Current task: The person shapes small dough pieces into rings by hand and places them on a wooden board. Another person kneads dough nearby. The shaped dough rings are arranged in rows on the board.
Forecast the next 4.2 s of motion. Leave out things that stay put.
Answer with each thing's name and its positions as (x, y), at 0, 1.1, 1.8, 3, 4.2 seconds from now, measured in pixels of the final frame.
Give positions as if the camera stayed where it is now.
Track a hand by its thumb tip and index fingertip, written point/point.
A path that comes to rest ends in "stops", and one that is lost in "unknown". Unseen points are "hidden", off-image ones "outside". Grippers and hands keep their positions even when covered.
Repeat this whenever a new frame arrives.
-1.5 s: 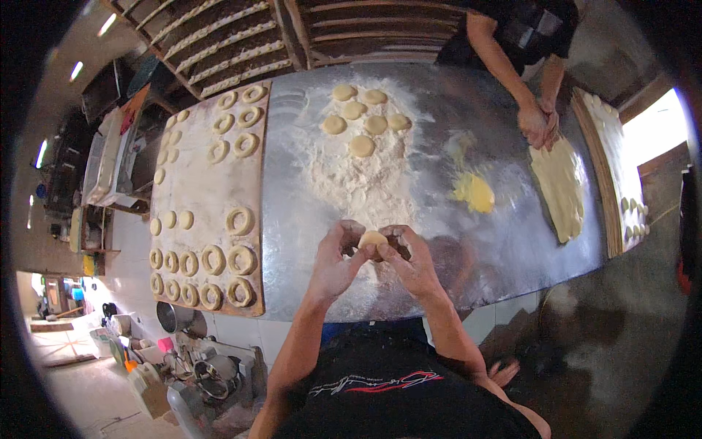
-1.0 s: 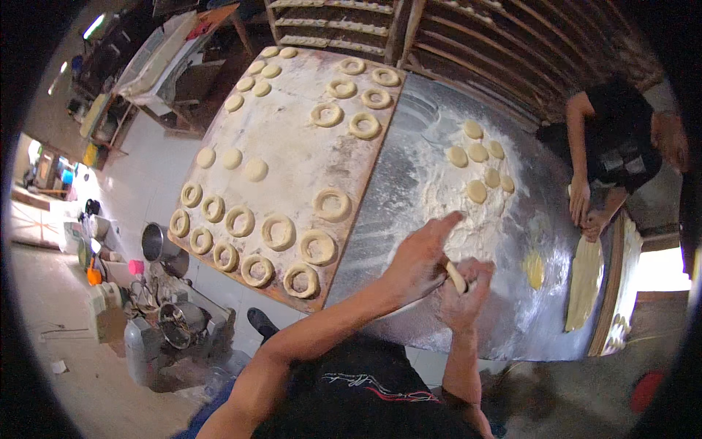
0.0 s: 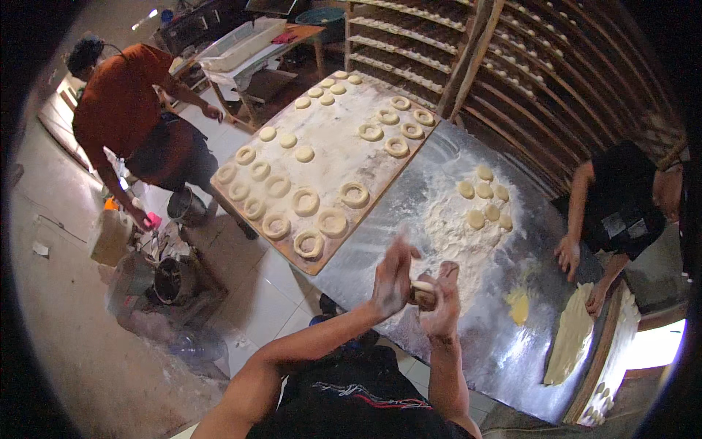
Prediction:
dough piece: (423, 290) (326, 188) (326, 176) stops
dough piece: (287, 139) (287, 139) (287, 139) (452, 264) (397, 253)
left hand: (413, 254)/(404, 225) (313, 172)/(316, 158) (316, 140)/(315, 126) (449, 265)/(449, 260) (390, 214)/(380, 186)
right hand: (434, 281)/(431, 271) (332, 179)/(332, 181) (368, 163)/(381, 155) (461, 280)/(472, 280) (398, 258)/(417, 241)

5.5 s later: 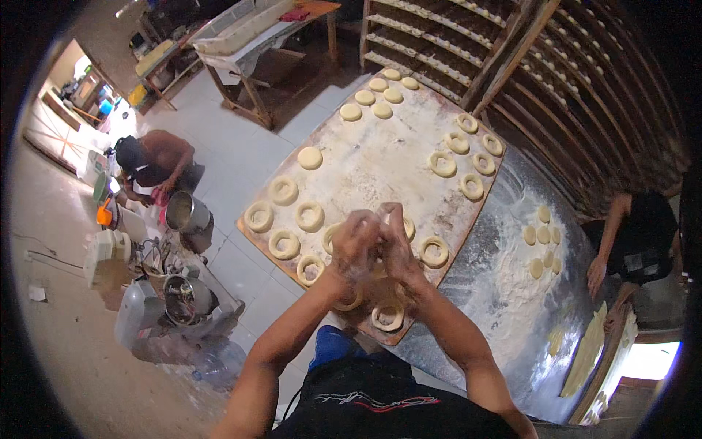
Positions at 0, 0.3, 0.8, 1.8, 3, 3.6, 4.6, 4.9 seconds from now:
dough piece: (380, 233) (362, 209) stops
dough piece: (475, 339) (475, 339) (475, 339) (502, 346) (507, 354) (478, 283) (456, 207) (455, 218)
left hand: (377, 230)/(376, 200) (359, 181)/(355, 167) (379, 216)/(376, 183) (497, 342)/(506, 319) (505, 321)/(513, 296) (468, 262)/(472, 251) (438, 205)/(439, 187) (304, 150)/(293, 139)
right hand: (377, 224)/(378, 217) (418, 191)/(430, 166) (517, 353)/(507, 347) (503, 344)/(511, 339) (534, 345)/(510, 334) (506, 270)/(479, 263) (499, 225)/(496, 220) (371, 135)/(377, 128)

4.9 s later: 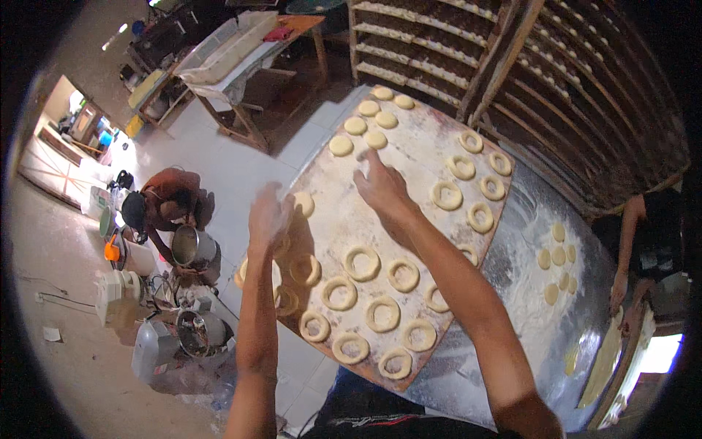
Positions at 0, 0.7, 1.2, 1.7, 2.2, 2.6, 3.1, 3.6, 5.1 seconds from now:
dough piece: (302, 203) (517, 306) (539, 368) (521, 346) (512, 386) (517, 400) (466, 326) (434, 240) (430, 238)
dough piece: (341, 145) (487, 352) (494, 364) (502, 377) (502, 377) (502, 377) (502, 377) hidden (510, 363)
left hand: (294, 197)/(281, 186) (502, 303)/(499, 292) (530, 366)/(538, 344) (514, 335)/(512, 296) (508, 346)/(505, 321) (515, 382)/(524, 373) (461, 299)/(468, 286) (420, 216)/(417, 202) (508, 371)/(527, 325)
right hand: (364, 174)/(371, 165) (480, 348)/(495, 331) (535, 366)/(540, 355) (513, 343)/(529, 336) (505, 389)/(526, 361) (507, 400)/(523, 373) (467, 319)/(464, 298) (510, 254)/(522, 235) (510, 358)/(529, 348)

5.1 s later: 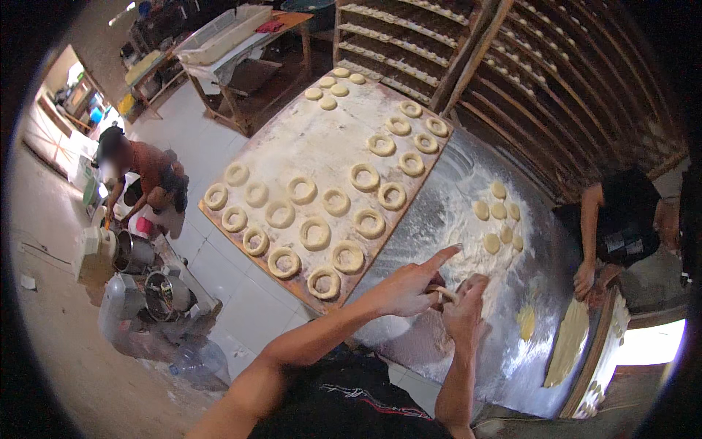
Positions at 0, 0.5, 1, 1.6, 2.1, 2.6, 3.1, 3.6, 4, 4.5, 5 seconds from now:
dough piece: (443, 293) (434, 301) (412, 295) (336, 192) (332, 168) stops
dough piece: (491, 243) (491, 243) (491, 243) (491, 243) (491, 243) (491, 243) (496, 249) (479, 299) (444, 277) (450, 304) (366, 242)
left hand: (441, 300)/(456, 250) (419, 268)/(402, 234) (402, 266)/(403, 247) (332, 172)/(338, 168) (318, 137)/(320, 127) (366, 162)/(364, 134) (496, 258)/(488, 248) (471, 294)/(482, 259) (433, 249)/(425, 218) (443, 277)/(445, 260) (347, 221)/(340, 198)
right hand: (448, 297)/(467, 286) (438, 319)/(451, 289) (418, 314)/(429, 285) (344, 197)/(350, 186) (346, 148)/(349, 134) (439, 262)/(440, 256) (498, 319)/(498, 314) (473, 306)/(491, 298) (443, 288)/(464, 272) (445, 321)/(459, 290) (368, 247)/(371, 230)

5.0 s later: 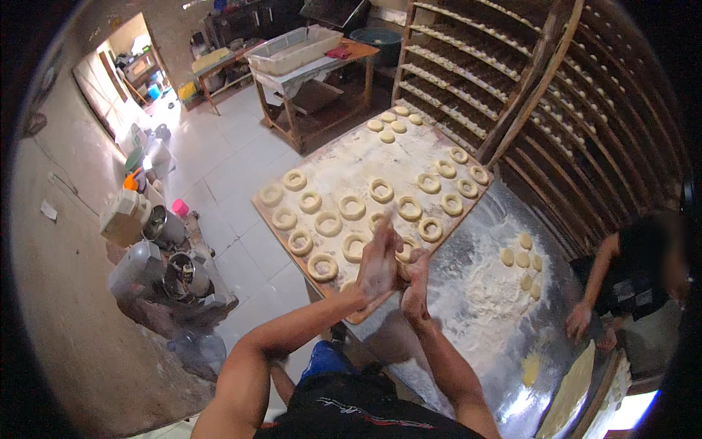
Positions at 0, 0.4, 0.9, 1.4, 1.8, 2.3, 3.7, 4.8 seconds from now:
dough piece: (403, 261) (336, 186) stops
dough piece: (507, 257) (507, 257) (507, 257) (507, 254) (513, 323) (471, 309) (325, 184) (318, 164)
left hand: (390, 239)/(388, 218) (334, 185)/(328, 163) (332, 183)/(334, 167) (500, 254)/(497, 242) (503, 325)/(508, 312) (469, 313)/(495, 276) (319, 173)/(323, 161) (474, 230)/(478, 215)
right hand: (404, 265)/(409, 252) (341, 187)/(353, 168) (414, 234)/(430, 222) (471, 345)/(480, 342) (509, 329)/(510, 322) (470, 317)/(484, 310) (328, 173)/(331, 177) (463, 337)/(461, 333)

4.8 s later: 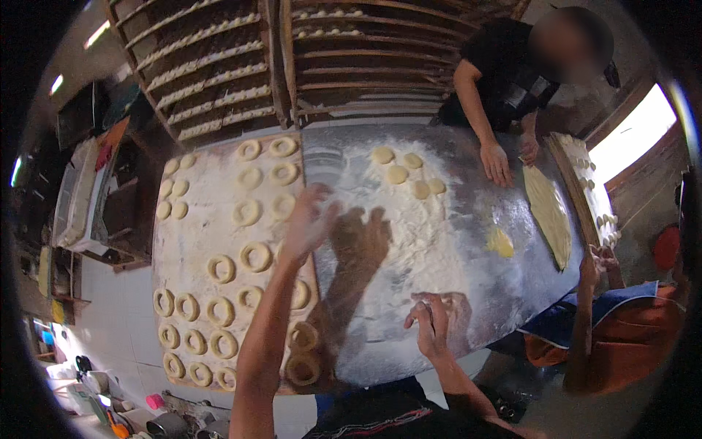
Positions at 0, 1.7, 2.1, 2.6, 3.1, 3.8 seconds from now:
dough piece: (396, 173) (410, 305) (367, 315) (246, 317) (190, 268) (191, 272)
left hand: (328, 206)/(318, 188) (382, 287)/(349, 270) (321, 301)/(292, 286) (238, 316)/(218, 305) (165, 254)/(163, 242) (366, 161)/(353, 150)
right hand: (419, 303)/(413, 299) (413, 325)/(416, 289) (388, 329)/(378, 297) (244, 316)/(240, 298) (187, 250)/(191, 233) (429, 298)/(427, 296)

